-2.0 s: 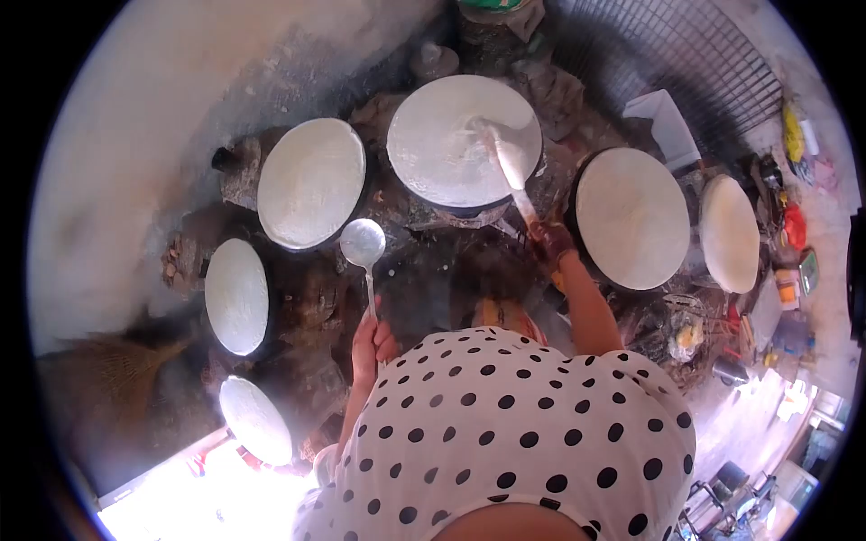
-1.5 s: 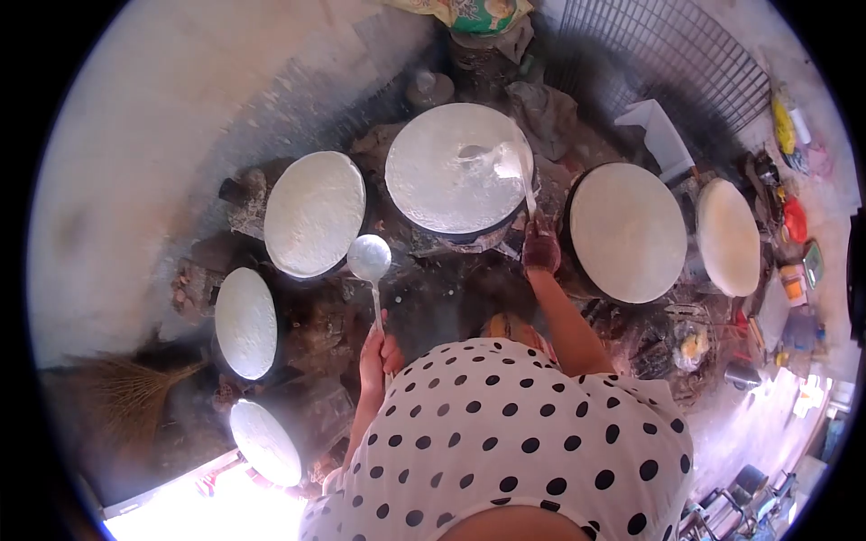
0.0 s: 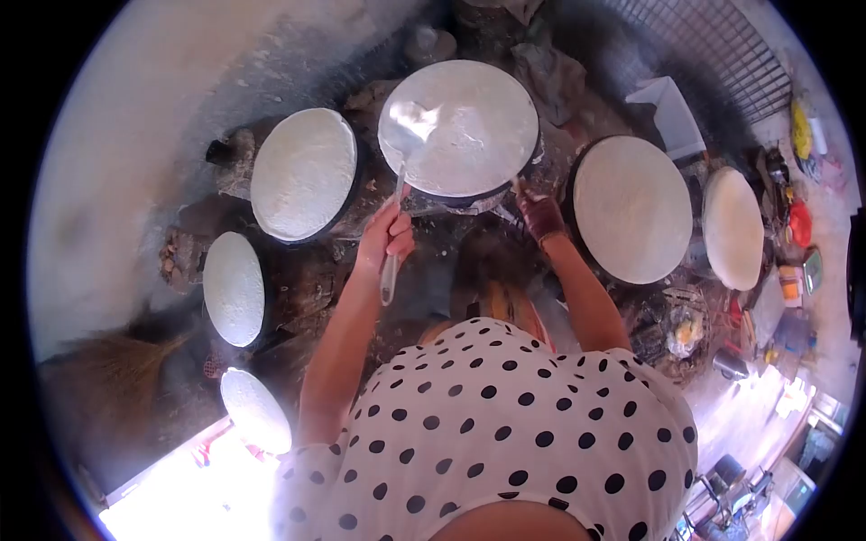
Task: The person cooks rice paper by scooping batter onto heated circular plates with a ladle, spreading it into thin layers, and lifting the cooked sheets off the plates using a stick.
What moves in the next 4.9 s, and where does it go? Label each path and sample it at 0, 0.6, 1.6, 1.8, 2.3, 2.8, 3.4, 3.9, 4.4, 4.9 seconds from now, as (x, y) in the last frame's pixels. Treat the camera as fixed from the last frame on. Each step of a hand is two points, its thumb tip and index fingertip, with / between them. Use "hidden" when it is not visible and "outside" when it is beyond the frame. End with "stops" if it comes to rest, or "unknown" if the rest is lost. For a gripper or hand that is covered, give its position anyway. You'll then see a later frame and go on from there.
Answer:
metal ladle: (403, 165) (353, 298) (238, 327) (253, 315) (248, 315) (249, 326) (298, 329) (438, 338) (387, 446) (409, 500)
long flat spreading stick: (516, 187) (460, 227) (314, 87) (317, 92) (295, 96) (346, 106) (795, 241) (681, 224) (598, 197) (384, 478)
round rice paper sheet: (304, 173) (304, 173) (312, 173) (316, 175) (310, 174) (307, 178) (725, 249) (726, 238) (722, 228) (722, 228)
left hand: (392, 205)/(406, 189) (345, 333)/(358, 318) (252, 362)/(256, 348) (259, 347)/(265, 333) (256, 343)/(259, 329) (258, 353)/(259, 337) (295, 361)/(306, 345) (417, 389)/(433, 364) (400, 474)/(399, 458) (420, 502)/(416, 497)
right hand: (515, 197)/(515, 185) (501, 268)/(505, 256) (333, 103)/(350, 98) (333, 107)/(348, 98) (325, 112)/(337, 105) (353, 147)/(361, 146) (784, 263)/(792, 253) (707, 275)/(704, 264) (613, 268)/(605, 262) (395, 470)/(387, 466)

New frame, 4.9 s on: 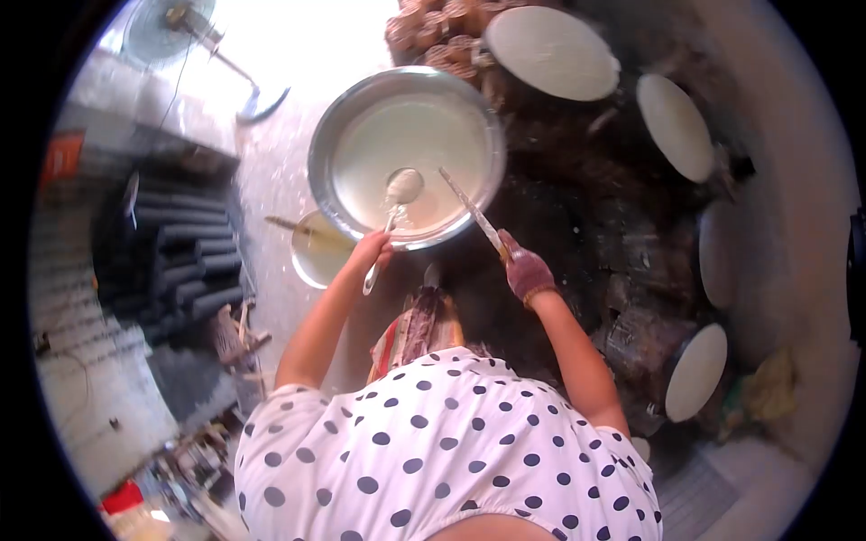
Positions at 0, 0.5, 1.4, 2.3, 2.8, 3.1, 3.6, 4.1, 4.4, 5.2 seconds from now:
metal ladle: (392, 216) (396, 205) (388, 122) (756, 281) (745, 277) (745, 242) (735, 207) (724, 199) (718, 207) (710, 214)
long flat spreading stick: (480, 219) (447, 224) (469, 173) (722, 352) (720, 313) (720, 306) (713, 291) (731, 292) (733, 267) (731, 267)
left hand: (389, 235)/(396, 229) (394, 225)/(398, 228) (370, 133)/(390, 129) (746, 283)/(744, 283) (738, 279)/(736, 281) (735, 246)/(735, 242) (727, 204)/(725, 208) (713, 197)/(714, 202) (708, 208)/(709, 213) (701, 217)/(703, 221)
right hand: (506, 253)/(504, 236) (466, 244)/(461, 232) (492, 219)/(496, 205) (697, 377)/(705, 378) (707, 318)/(706, 323) (713, 305)/(709, 305) (704, 298)/(704, 292) (724, 300)/(721, 301) (724, 282)/(721, 281) (722, 289)/(720, 292)

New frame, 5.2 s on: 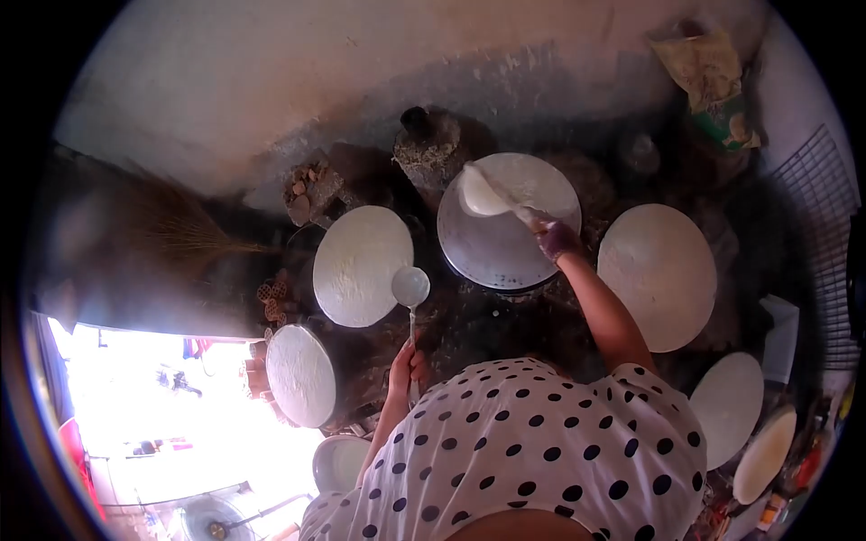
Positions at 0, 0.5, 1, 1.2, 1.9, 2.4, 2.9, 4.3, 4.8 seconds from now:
metal ladle: (411, 315) (411, 320) (408, 324) (411, 331) (415, 364) (397, 384) (372, 405) (426, 351) (434, 351)
long flat spreading stick: (514, 206) (502, 221) (521, 205) (504, 226) (517, 244) (480, 279) (483, 295) (546, 231) (556, 259)
left hand: (409, 345)/(418, 332) (410, 347)/(417, 336) (407, 354)/(413, 341) (411, 358)/(419, 345) (416, 388)/(422, 377) (397, 411)/(403, 399) (373, 432)/(379, 420) (418, 382)/(428, 369) (423, 382)/(436, 372)
right hand: (541, 231)/(549, 225) (538, 241)/(536, 229) (552, 219)/(552, 210) (548, 232)/(542, 218) (556, 246)/(555, 237) (481, 301)/(491, 311) (481, 321)/(483, 327) (564, 260)/(562, 248) (559, 280)/(562, 273)

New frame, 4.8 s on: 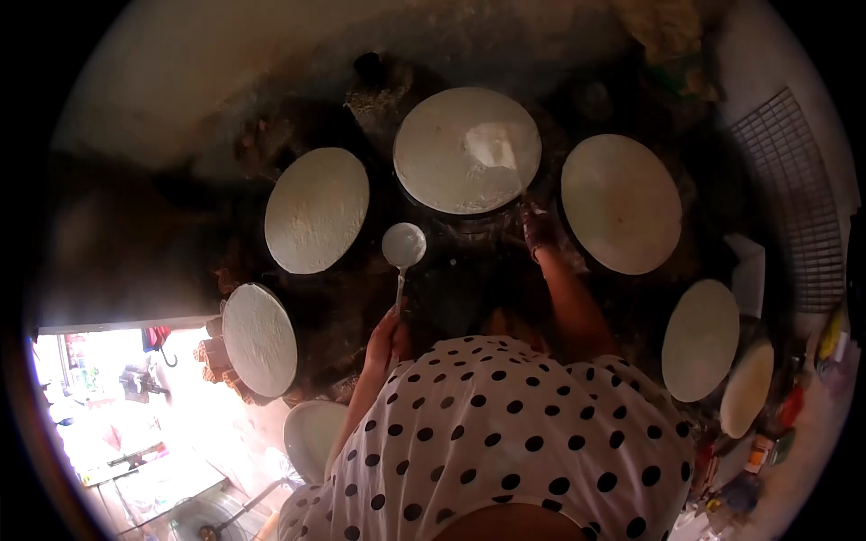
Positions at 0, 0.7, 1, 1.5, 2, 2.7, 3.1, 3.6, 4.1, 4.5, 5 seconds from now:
metal ladle: (401, 279) (444, 185) (409, 180) (398, 163) (414, 142) (330, 348) (278, 428) (278, 449) (289, 471) (295, 474) (278, 486)
long flat spreading stick: (521, 183) (496, 199) (526, 196) (515, 209) (479, 163) (403, 185) (287, 273) (227, 281) (212, 307) (202, 327) (257, 323)
left hand: (392, 314)/(406, 302) (450, 198)/(457, 201) (410, 213)/(424, 200) (400, 168)/(403, 171) (417, 147)/(422, 149) (332, 368)/(333, 354) (290, 444)/(287, 429) (291, 463)/(290, 452) (302, 481)/(299, 472) (308, 486)/(304, 474) (300, 501)/(296, 492)
right hand: (526, 202)/(528, 197) (502, 231)/(512, 227) (524, 207)/(522, 205) (531, 275)/(530, 256) (514, 203)/(511, 182) (440, 208)/(437, 192) (316, 290)/(325, 289) (252, 293)/(254, 280) (239, 311)/(248, 299) (228, 325)/(237, 317) (286, 326)/(270, 318)

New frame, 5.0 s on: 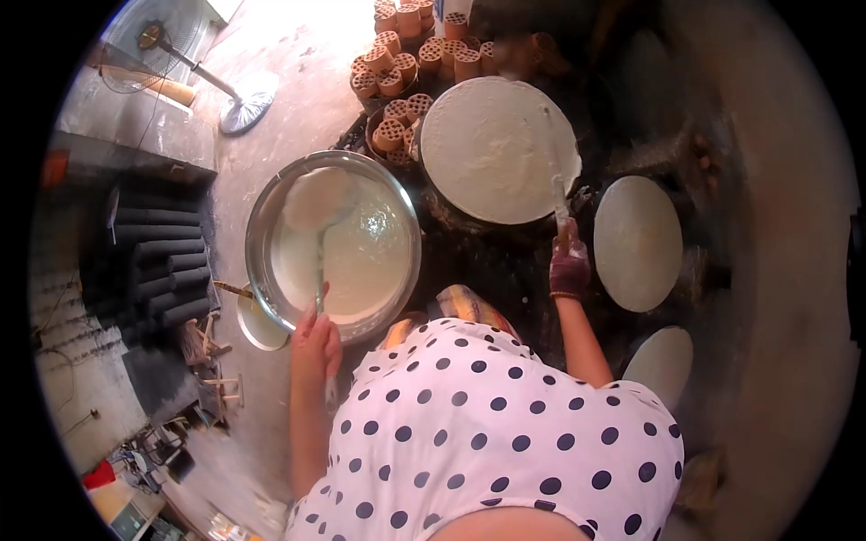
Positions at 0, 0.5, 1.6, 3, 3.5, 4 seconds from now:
metal ladle: (321, 250) (393, 265) (433, 264) (535, 498) (527, 502) (508, 490)
long flat spreading stick: (559, 189) (545, 216) (552, 229) outside (528, 536) (547, 515)
left hand: (326, 318)/(325, 288) (380, 295)/(396, 280) (420, 297)/(429, 281) (484, 486)/(487, 491) (490, 511)/(503, 500) (488, 492)/(497, 490)
right hand: (557, 238)/(571, 220) (549, 272)/(560, 251) (556, 265)/(546, 273) outside (507, 540)/(518, 540) (521, 523)/(527, 521)

